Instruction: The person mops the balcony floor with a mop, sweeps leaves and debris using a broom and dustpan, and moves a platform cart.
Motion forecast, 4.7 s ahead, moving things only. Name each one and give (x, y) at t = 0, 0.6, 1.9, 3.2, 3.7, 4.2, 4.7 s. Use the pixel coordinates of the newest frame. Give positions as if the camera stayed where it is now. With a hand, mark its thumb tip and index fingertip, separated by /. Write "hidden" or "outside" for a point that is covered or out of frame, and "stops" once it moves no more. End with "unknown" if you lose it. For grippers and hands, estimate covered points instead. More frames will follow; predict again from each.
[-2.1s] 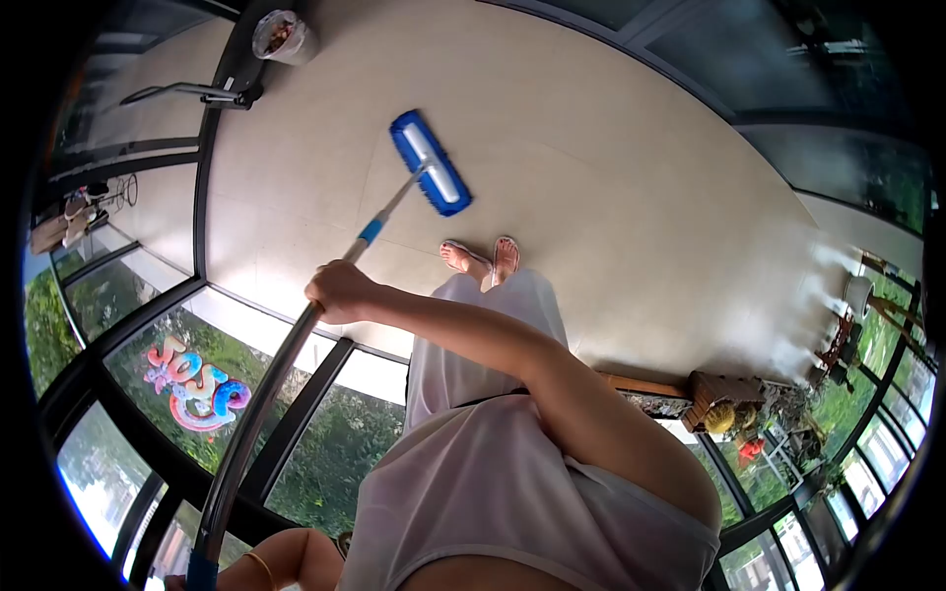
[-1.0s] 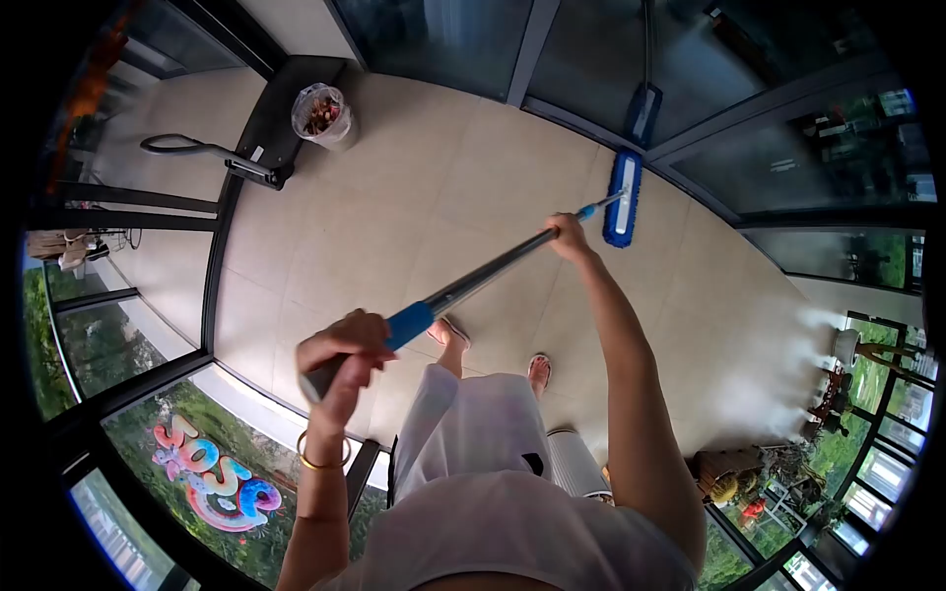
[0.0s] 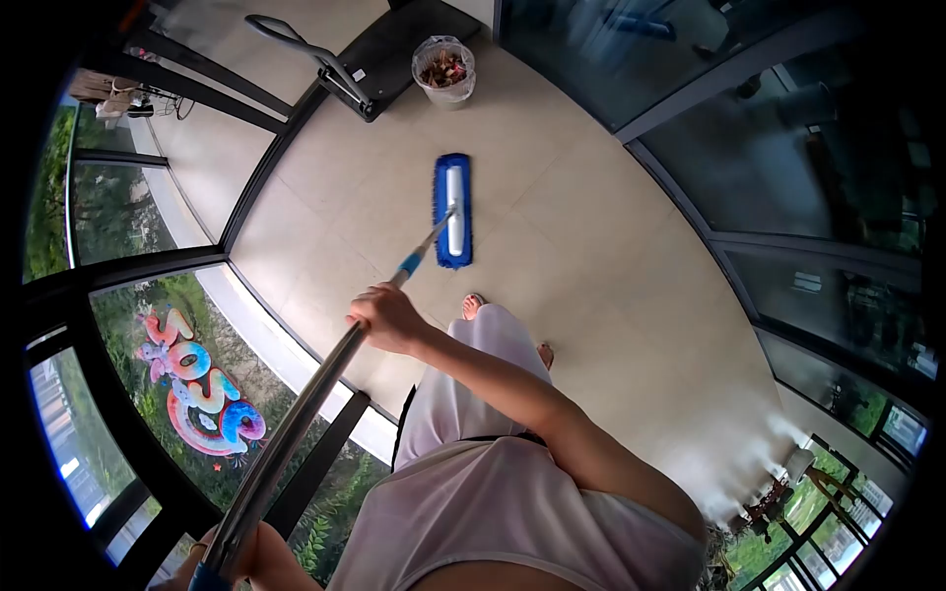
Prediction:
blue flat mop with metal handle: (411, 263) (588, 108) (392, 53) (284, 88) (302, 99) (326, 48) (355, 64)
small waste bin with plastic liner: (443, 71) (443, 71) (443, 71) (443, 71) outside outside outside
right hand: (370, 313)/(384, 318) (526, 163)/(542, 172) (411, 148)/(420, 141) (315, 161)/(324, 161) (322, 183)/(328, 186) (349, 112)/(360, 111) (381, 143)/(394, 147)

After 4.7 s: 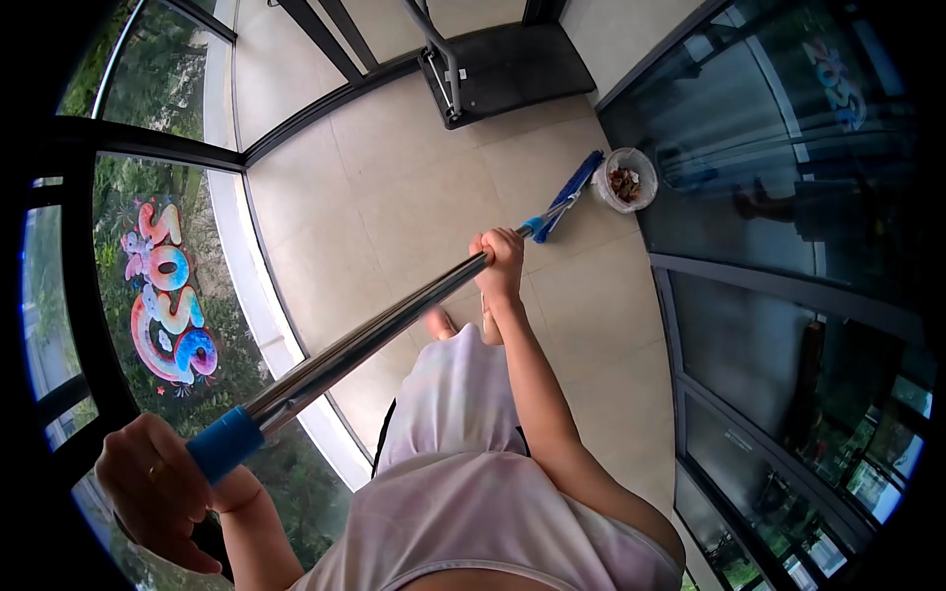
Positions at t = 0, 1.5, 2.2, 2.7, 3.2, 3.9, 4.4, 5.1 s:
blue flat mop with metal handle: (532, 226) (310, 278) (524, 267) (418, 297) (323, 195) outside (272, 4) (175, 105)
small waste bin with plastic liner: (624, 180) (629, 202) stops
right hand: (478, 235)/(489, 251) (290, 331)/(298, 330) (454, 299)/(465, 299) (384, 313)/(394, 316) (341, 210)/(343, 219) (432, 59)/(435, 61) (297, 46)/(306, 45) (222, 77)/(227, 78)

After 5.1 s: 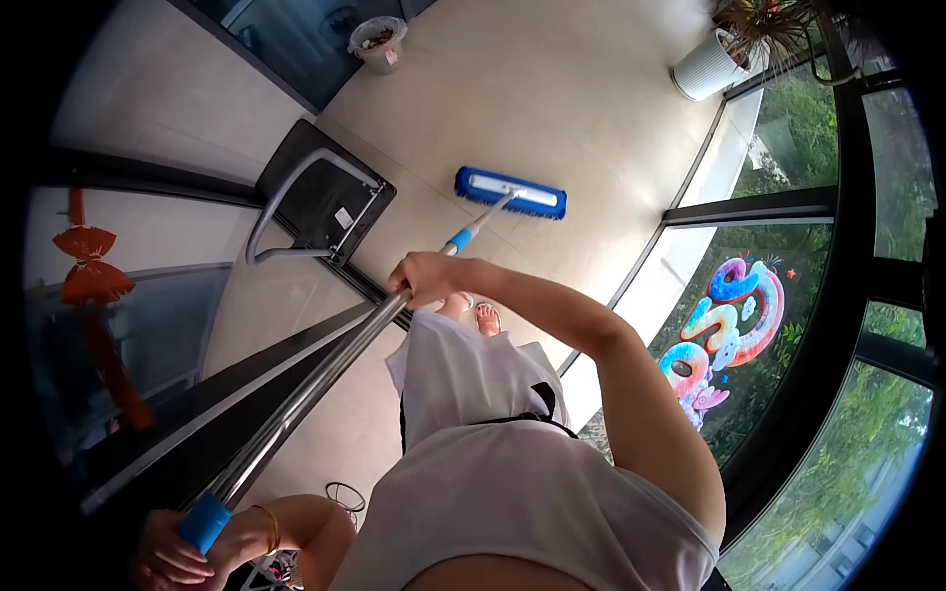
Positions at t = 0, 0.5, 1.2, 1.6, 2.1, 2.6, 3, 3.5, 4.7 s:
blue flat mop with metal handle: (461, 239) (580, 181) (395, 469) (398, 441) (566, 307) (555, 367) (449, 472) (401, 460) (467, 476)
left hand: (161, 577)/(166, 574) (493, 377)/(496, 376) outside outside (413, 480)/(411, 476) (359, 528)/(365, 524) outside outside outside
right hand: (414, 299)/(412, 289) (547, 222)/(548, 207) (371, 464)/(375, 461) (358, 460)/(359, 455) (528, 317)/(529, 316) (505, 351)/(514, 356) (400, 448)/(410, 455) (365, 435)/(375, 438) (424, 487)/(425, 486)

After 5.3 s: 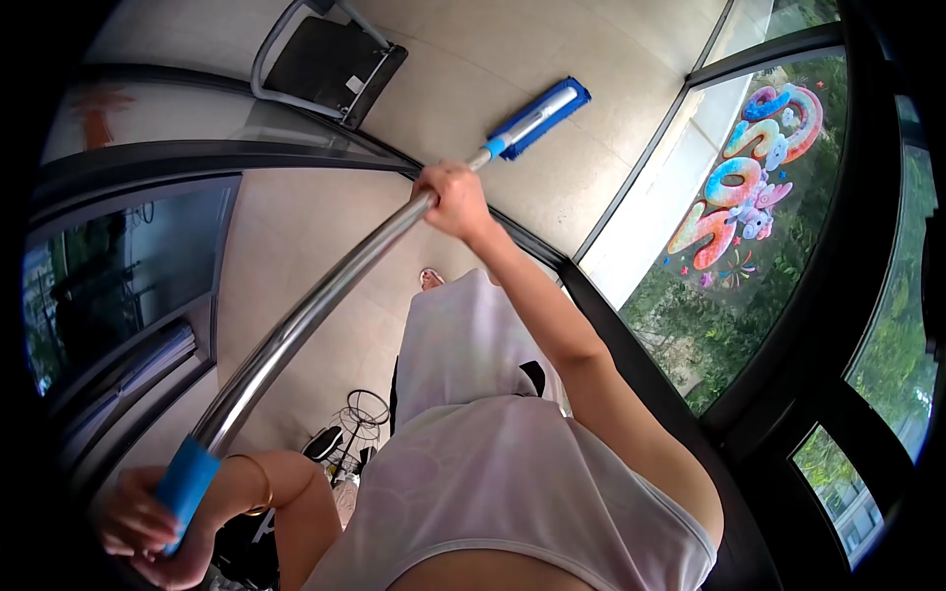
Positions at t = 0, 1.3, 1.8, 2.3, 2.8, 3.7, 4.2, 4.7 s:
blue flat mop with metal handle: (495, 148) (386, 69) (357, 76) (402, 63) hidden hidden hidden hidden
left hand: (145, 549)/(149, 545) (148, 361)/(117, 326) (256, 421)/(252, 403) (247, 410)/(241, 394) (213, 457)/(211, 449) (245, 452)/(251, 454) (237, 463)/(238, 463) (246, 486)/(247, 486)
right hand: (431, 196)/(426, 191) (336, 66)/(345, 61) (303, 90)/(294, 67) (502, 144)/(507, 133) (306, 287)/(311, 280) (203, 410)/(205, 410) (190, 404)/(191, 404) (200, 456)/(200, 456)

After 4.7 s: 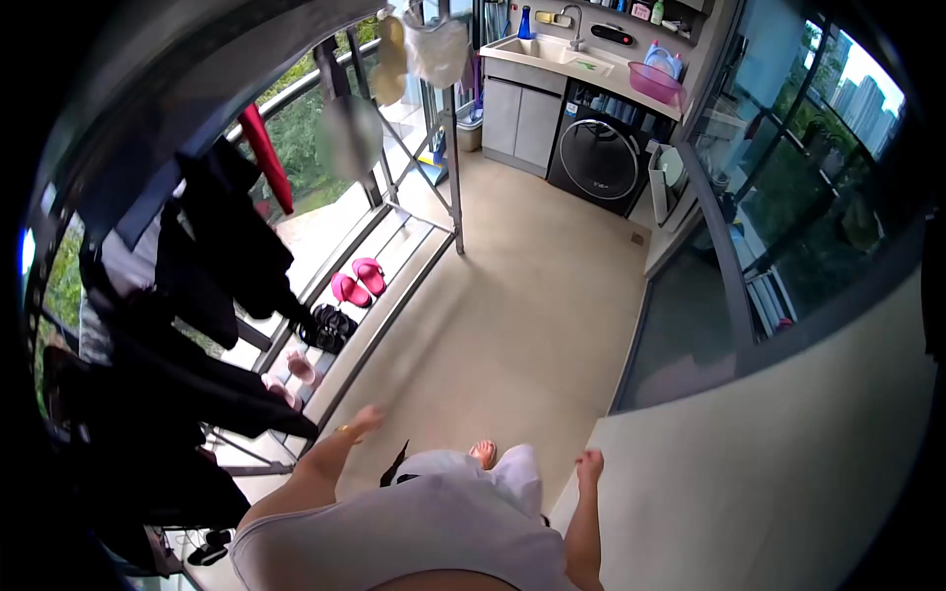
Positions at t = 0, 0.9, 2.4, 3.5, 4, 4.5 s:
blue broom with long handle: hidden (492, 73) (456, 52) (596, 146) (570, 310) (369, 510)
light blue dustpan with yellow comb: (430, 164) (430, 164) (442, 156) (557, 340) (463, 434) (415, 528)
left hand: (382, 424)/(380, 425) (503, 231)/(502, 237) (492, 93)/(488, 97) (571, 184)/(563, 186) (516, 391)/(506, 390) outside
right hand: (583, 455)/(581, 456) (569, 130)/(568, 134) (440, 51)/(446, 53) (579, 141)/(576, 147) (543, 387)/(540, 366) (302, 507)/(307, 502)

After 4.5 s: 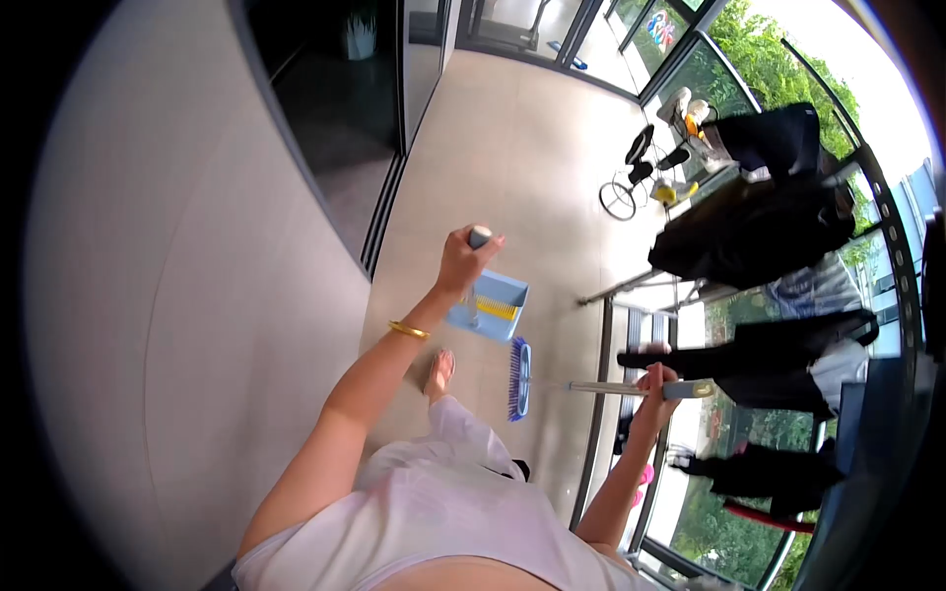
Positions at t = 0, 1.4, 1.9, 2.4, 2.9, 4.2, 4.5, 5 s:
blue broom with long handle: (591, 387) (644, 49) (647, 32) (656, 23) (649, 31) (645, 29) stops
light blue dustpan with yellow comb: (489, 304) (618, 9) (637, 7) (639, 16) (641, 24) stops
left hand: (501, 238)/(483, 255) outside outside (644, 12)/(640, 10) (640, 21)/(638, 19) (633, 21)/(631, 19) stops
right hand: (655, 363)/(650, 368) (668, 58)/(667, 59) (645, 43)/(647, 44) (653, 32)/(653, 35) (641, 35)/(643, 42) (638, 36)/(637, 37) stops

